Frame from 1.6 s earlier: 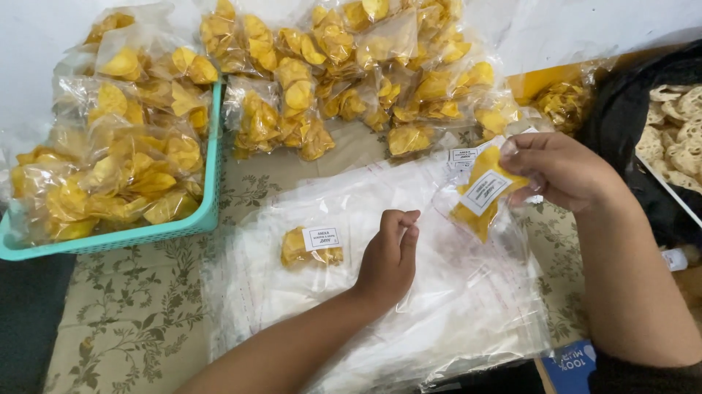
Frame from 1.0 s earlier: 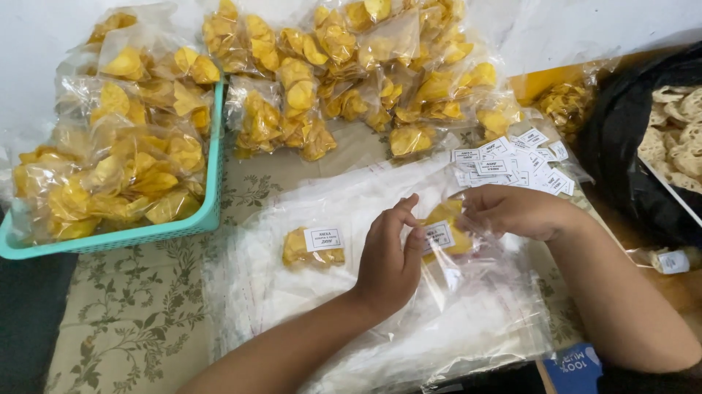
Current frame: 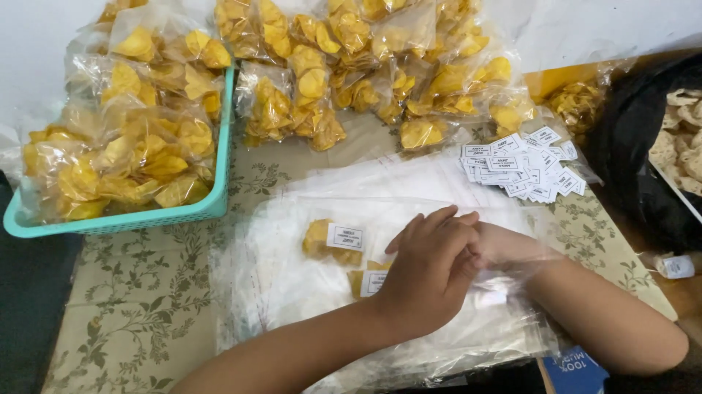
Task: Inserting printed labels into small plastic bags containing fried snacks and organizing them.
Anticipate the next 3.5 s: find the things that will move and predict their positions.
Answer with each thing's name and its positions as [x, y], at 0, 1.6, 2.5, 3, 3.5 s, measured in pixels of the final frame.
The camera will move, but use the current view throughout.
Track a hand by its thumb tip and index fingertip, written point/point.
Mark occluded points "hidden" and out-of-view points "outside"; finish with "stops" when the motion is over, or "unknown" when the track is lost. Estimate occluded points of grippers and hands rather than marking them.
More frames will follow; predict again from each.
small clear bag of yellow chips: [371, 282] [374, 287] [359, 285] [342, 286] [345, 282]
left hand: [477, 257]/[475, 251] [396, 334]/[379, 253] [370, 311]/[351, 242] [365, 308]/[344, 239] [367, 307]/[344, 234]
right hand: [411, 268]/[408, 261] [385, 311]/[399, 278] [396, 258]/[375, 230] [393, 347]/[363, 306] [400, 343]/[363, 311]

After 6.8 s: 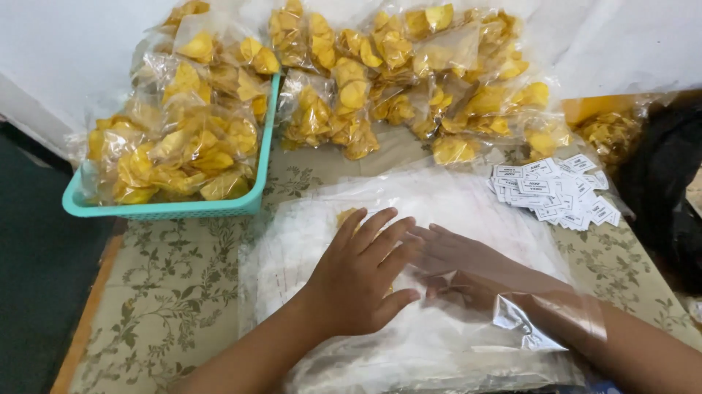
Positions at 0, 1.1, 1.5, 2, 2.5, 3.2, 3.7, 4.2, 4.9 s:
small clear bag of yellow chips: [454, 150] [447, 147] [507, 104] [389, 257] [403, 272] [406, 271] [397, 274] [384, 262] [382, 258]
large clear plastic bag: [437, 289] [422, 272] stops
left hand: [421, 290]/[420, 239] [399, 304]/[389, 234] [405, 299]/[391, 228] [386, 276]/[382, 244] [396, 286]/[391, 225] [404, 294]/[386, 266] [394, 285]/[401, 263] [378, 264]/[392, 253] [388, 275]/[393, 253]
right hand: [428, 290]/[400, 252] [477, 147]/[496, 163] [561, 95]/[572, 109] [444, 211]/[418, 238] [412, 254]/[397, 252] [469, 214]/[463, 214] [498, 172]/[498, 172] [548, 147]/[553, 149] [569, 145]/[549, 148]

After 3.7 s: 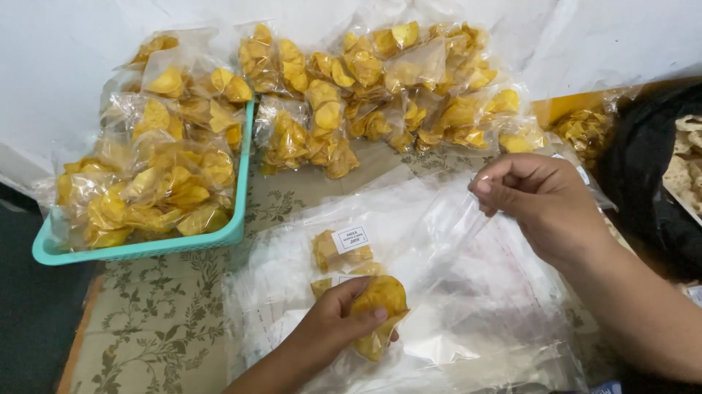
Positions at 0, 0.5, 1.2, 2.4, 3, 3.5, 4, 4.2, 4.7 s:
small clear bag of yellow chips: [386, 304] [377, 288] [373, 285] [385, 308] [375, 303] [373, 302] [370, 299] [372, 302] [373, 304]
white printed paper label: hidden hidden [526, 163] [423, 275] [403, 275] [405, 275] [400, 274] [400, 275] [404, 286]
left hand: [385, 312]/[392, 286] [368, 292]/[383, 277] [378, 303]/[383, 277] [393, 334]/[397, 308] [393, 324]/[398, 290] [391, 323]/[396, 286] [387, 310]/[389, 278] [390, 312]/[393, 281] [393, 317]/[396, 286]
right hand: [478, 189]/[477, 190] [525, 156]/[531, 157] [545, 153]/[527, 156] [457, 273]/[430, 261] [418, 273]/[417, 267] [416, 273]/[409, 254] [404, 274]/[405, 269] [407, 272]/[400, 262] [404, 291]/[403, 279]

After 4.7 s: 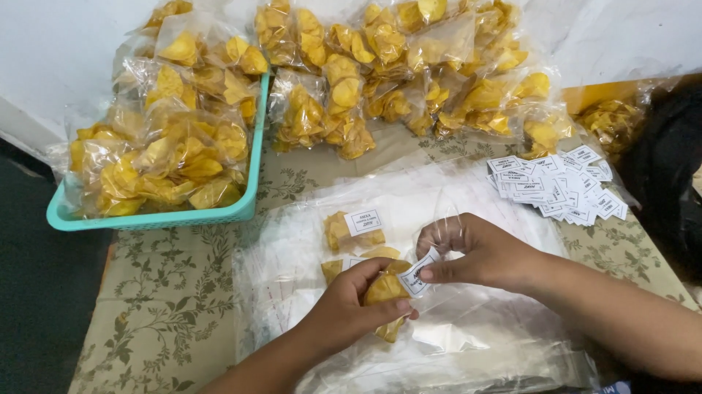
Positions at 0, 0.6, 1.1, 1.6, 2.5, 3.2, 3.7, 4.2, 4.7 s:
small clear bag of yellow chips: [395, 289] [396, 288] [397, 289] [396, 293] [397, 307] [393, 319] [405, 301] [411, 301] [548, 130]
white printed paper label: [420, 273] [416, 272] [414, 277] [407, 286] [397, 315] [397, 324] [415, 298] [424, 291] [582, 122]
left hand: [410, 302]/[412, 272] [408, 304]/[407, 266] [405, 299]/[411, 268] [405, 301]/[414, 277] [393, 294]/[404, 276] [403, 306]/[399, 294] [412, 323]/[374, 244] [421, 328]/[414, 277] [443, 283]/[428, 273]
right hand: [420, 277]/[420, 265] [420, 268]/[411, 264] [421, 269]/[409, 266] [426, 275]/[415, 274] [430, 268]/[420, 287] [415, 315]/[400, 288] [447, 278]/[420, 285] [429, 298]/[405, 269] [576, 132]/[581, 121]

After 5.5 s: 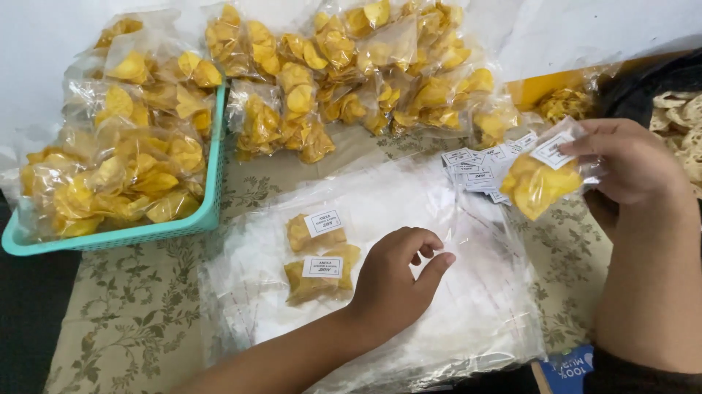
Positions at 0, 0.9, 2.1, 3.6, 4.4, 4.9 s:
small clear bag of yellow chips: [545, 173] [473, 212] [388, 304] [357, 335] [357, 320] [346, 318]
white printed paper label: [557, 149] [487, 182] [395, 284] [373, 330] [378, 312] [359, 313]
large clear plastic bag: [389, 276] [391, 274] [402, 279] [402, 290] [401, 280] [400, 279]
left hand: [448, 257]/[440, 256] [457, 269]/[444, 259] [391, 365]/[380, 266] [373, 335]/[376, 260] [365, 333]/[348, 252] [366, 333]/[350, 250]
right hand: [560, 151]/[553, 144] [488, 191]/[482, 187] [407, 279]/[404, 280] [406, 319]/[373, 316] [396, 317]/[365, 277] [367, 309]/[360, 274]

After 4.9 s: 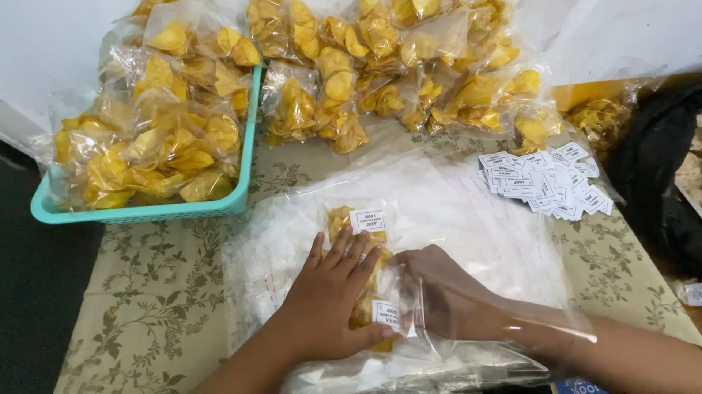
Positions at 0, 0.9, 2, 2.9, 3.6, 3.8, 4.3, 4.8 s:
small clear bag of yellow chips: [378, 320] [361, 316] [352, 321] stops
small clear bag of yellow chips: [533, 129] [533, 129] [543, 130] [432, 217] [360, 233] [372, 233] [376, 241] [374, 221]
white printed paper label: [388, 315] [363, 315] stops
white printed paper label: hidden hidden hidden hidden [581, 164] [603, 157] [459, 278] [549, 167]
left hand: [392, 336]/[380, 249] [399, 337]/[379, 246] [397, 315]/[363, 241] [421, 242]/[412, 171] [338, 179]/[377, 188] [364, 219]/[391, 190] [381, 202]/[399, 183] [370, 218]/[392, 166]
right hand: [395, 311]/[388, 274] [404, 285]/[408, 279] [540, 138]/[561, 124] [446, 225]/[406, 198] [577, 156]/[580, 161] [598, 132]/[600, 134] [471, 273]/[469, 276] [562, 164]/[546, 168]

